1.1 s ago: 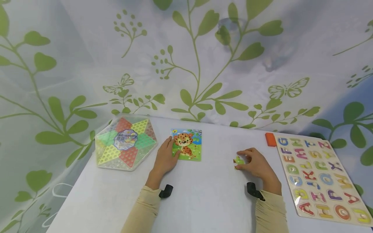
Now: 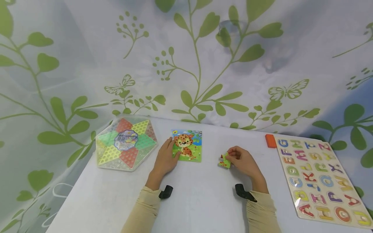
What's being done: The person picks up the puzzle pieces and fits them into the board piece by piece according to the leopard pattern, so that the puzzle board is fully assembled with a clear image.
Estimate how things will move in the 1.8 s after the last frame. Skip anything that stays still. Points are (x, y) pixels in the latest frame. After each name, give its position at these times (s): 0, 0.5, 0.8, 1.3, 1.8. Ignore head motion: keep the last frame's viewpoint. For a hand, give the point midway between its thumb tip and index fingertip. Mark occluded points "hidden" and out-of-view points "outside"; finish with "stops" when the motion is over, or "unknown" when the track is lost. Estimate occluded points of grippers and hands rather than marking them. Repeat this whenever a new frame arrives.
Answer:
small green puzzle piece: (224, 162) (197, 153) stops
right hand: (229, 156) (199, 149) (196, 149) (195, 151) (198, 153)

